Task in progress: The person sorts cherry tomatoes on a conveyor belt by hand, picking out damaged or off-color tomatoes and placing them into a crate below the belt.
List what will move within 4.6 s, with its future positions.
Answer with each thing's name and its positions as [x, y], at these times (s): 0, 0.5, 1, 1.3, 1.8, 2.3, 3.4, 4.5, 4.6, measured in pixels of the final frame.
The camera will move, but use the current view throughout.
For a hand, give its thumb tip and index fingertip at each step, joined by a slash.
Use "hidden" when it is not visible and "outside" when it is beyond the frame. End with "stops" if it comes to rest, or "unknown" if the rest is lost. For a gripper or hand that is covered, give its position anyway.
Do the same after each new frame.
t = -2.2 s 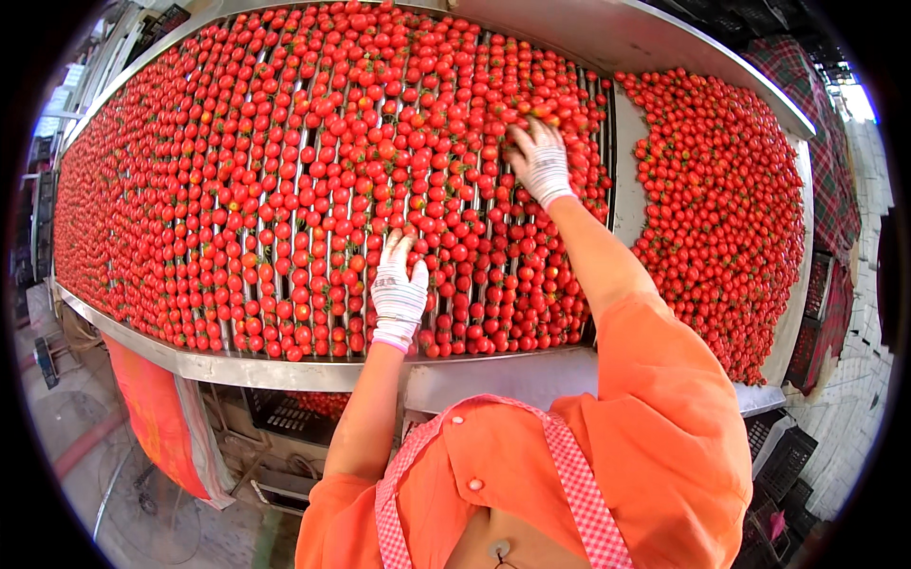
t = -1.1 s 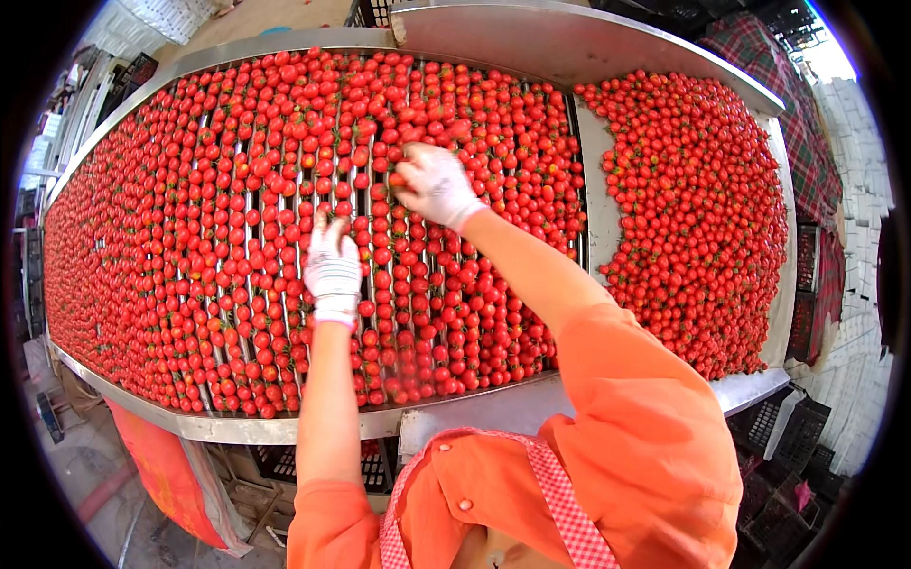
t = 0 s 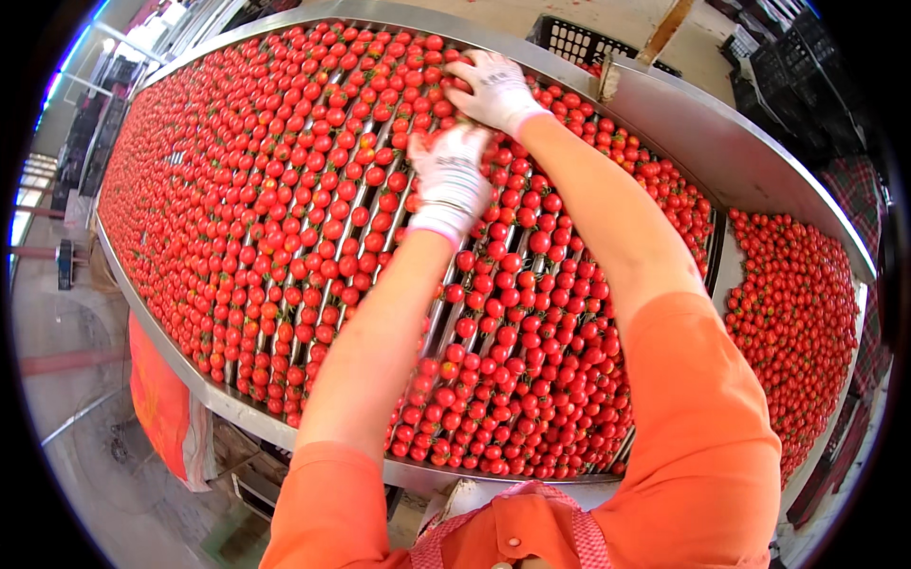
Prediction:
left hand: [473, 171]/[483, 133] [624, 278]/[635, 244] [634, 355]/[668, 329] [581, 343]/[609, 312] [606, 412]/[639, 386] [589, 354]/[597, 349] [601, 414]/[602, 398] stops
right hand: [450, 92]/[448, 68] [632, 196]/[635, 179] [692, 285]/[705, 271] [613, 341]/[626, 316] [685, 283]/[692, 268] [637, 337]/[638, 315] [624, 428]/[633, 415] [657, 412]/[665, 392] [662, 409]/[669, 390]

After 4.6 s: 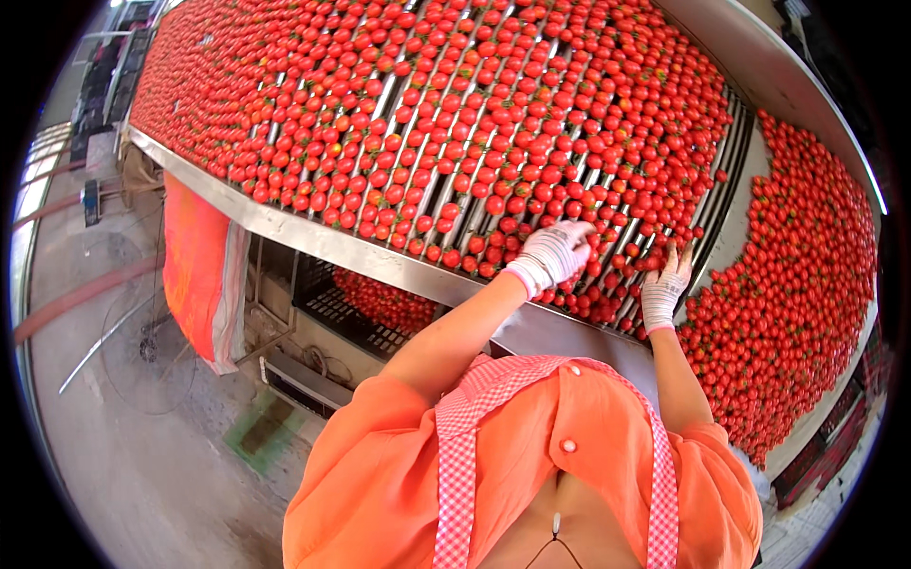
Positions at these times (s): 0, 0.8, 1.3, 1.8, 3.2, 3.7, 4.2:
handful of red cherry tomatoes: hidden hidden [484, 208] [565, 233] [576, 230] [590, 231] [587, 234]
left hand: [586, 245]/[589, 229] [412, 177]/[395, 158] [475, 194]/[486, 184] [552, 211]/[574, 211] [559, 204]/[584, 213] [572, 210]/[596, 218] [569, 212]/[593, 220]
right hand: [663, 267]/[671, 242] [639, 196]/[650, 174] [645, 163]/[661, 140] [718, 130]/[736, 123] [652, 31]/[656, 23] [723, 115]/[732, 110] [661, 33]/[669, 30]

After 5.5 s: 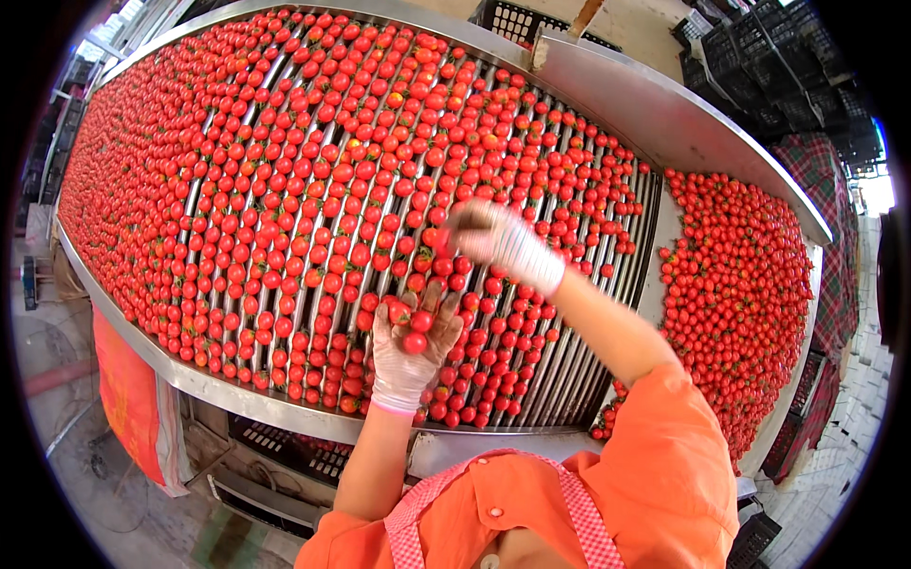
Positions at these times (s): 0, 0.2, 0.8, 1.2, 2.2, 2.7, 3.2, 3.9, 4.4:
handful of red cherry tomatoes: [419, 331] [417, 343] [284, 457] [293, 468] [399, 408] hidden hidden hidden hidden
left hand: [381, 304]/[411, 296] [377, 325]/[415, 314] [260, 455]/[265, 441] [274, 469]/[279, 452] [371, 394]/[383, 383] [308, 445]/[303, 447] [503, 416]/[488, 394] [537, 409]/[533, 376] [555, 405]/[542, 367]
right hand: [449, 242]/[447, 234] [449, 299]/[439, 290] [468, 345]/[461, 308] [499, 374]/[492, 357] [412, 412]/[402, 396] [497, 380]/[484, 360] [588, 378]/[601, 352] [588, 380]/[599, 360] [598, 378]/[611, 363]

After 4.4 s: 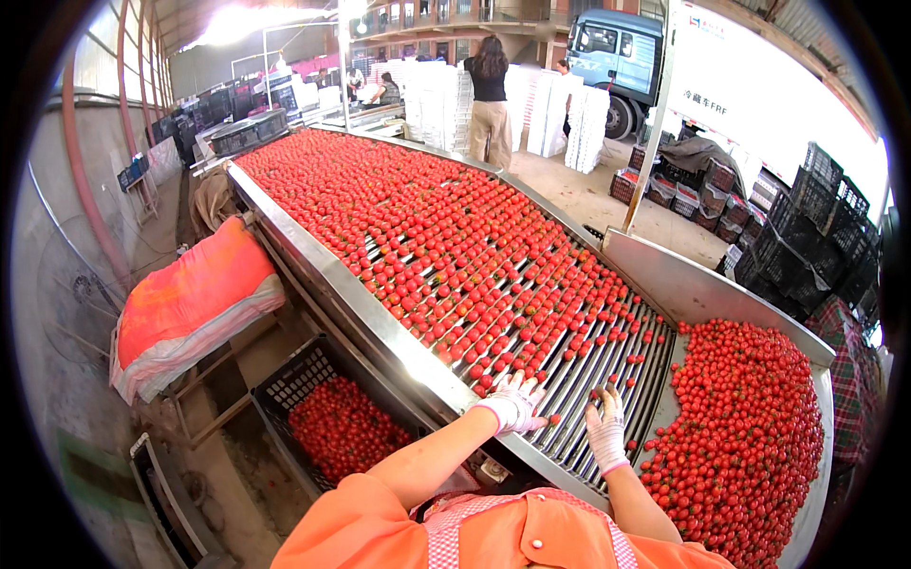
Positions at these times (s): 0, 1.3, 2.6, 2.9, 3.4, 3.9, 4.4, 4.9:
left hand: [546, 422]/[542, 391] [556, 436]/[561, 414] [538, 410]/[539, 398] [532, 407]/[535, 397] [538, 409]/[535, 398] [539, 400]/[529, 374] [545, 394]/[547, 372] [484, 333]/[487, 323]
right hand: [590, 410]/[602, 391] [608, 405]/[618, 395] [557, 419]/[561, 407] [552, 420]/[554, 411] [548, 424]/[551, 411] [554, 441]/[559, 428] [559, 450]/[562, 436] [561, 453]/[564, 436]

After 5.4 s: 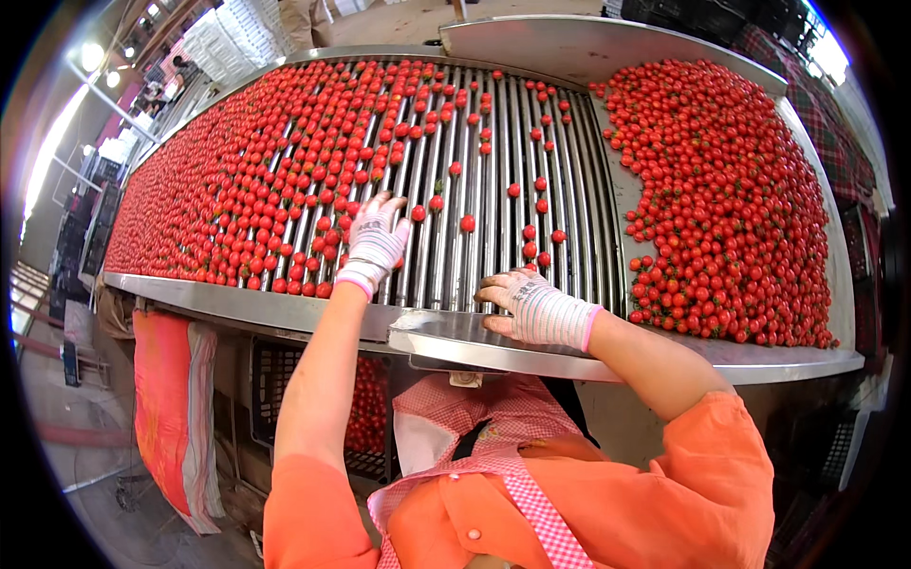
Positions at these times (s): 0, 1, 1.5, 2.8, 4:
left hand: [406, 223]/[400, 199] [493, 190]/[489, 177] [500, 191]/[496, 178] [537, 201]/[533, 190] [548, 204]/[540, 193]
right hand: [491, 325]/[486, 299] [484, 323]/[484, 301] [634, 246]/[632, 234] [613, 235]/[625, 204] [627, 237]/[607, 217]

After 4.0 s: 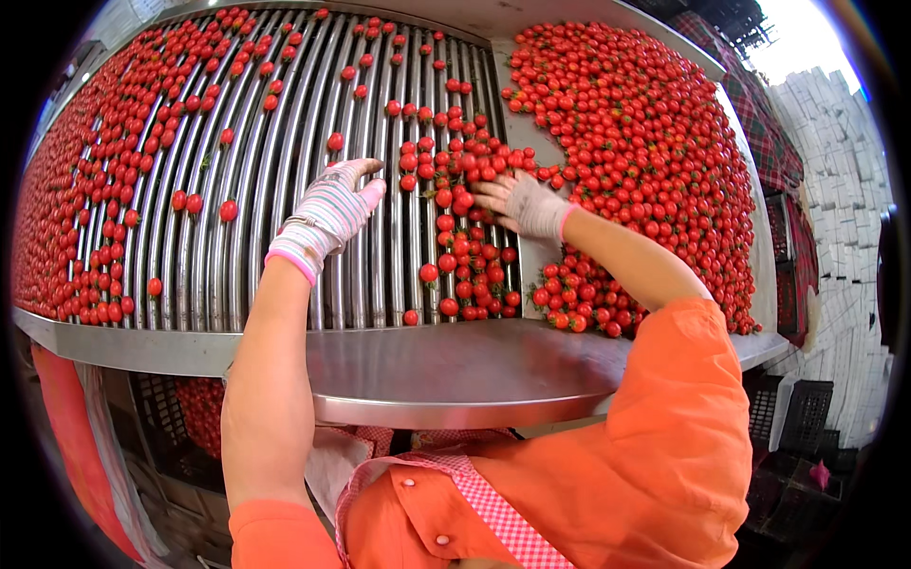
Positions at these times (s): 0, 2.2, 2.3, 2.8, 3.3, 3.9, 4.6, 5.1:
red cherry tomato: hidden hidden hidden hidden [459, 127] [387, 144] [424, 149] [424, 147]
left hand: [380, 182]/[374, 166] [425, 237]/[430, 219] [437, 242]/[447, 229] [457, 236]/[460, 226] [459, 117]/[464, 105] [372, 122]/[381, 119] [414, 130]/[416, 124] [428, 135]/[428, 128]
right hand: [503, 219]/[476, 193] [591, 254]/[581, 224] [594, 254]/[585, 226] [604, 265]/[592, 235] [596, 262]/[584, 234] [477, 105]/[473, 93] [476, 88]/[479, 80] [467, 88]/[459, 74]

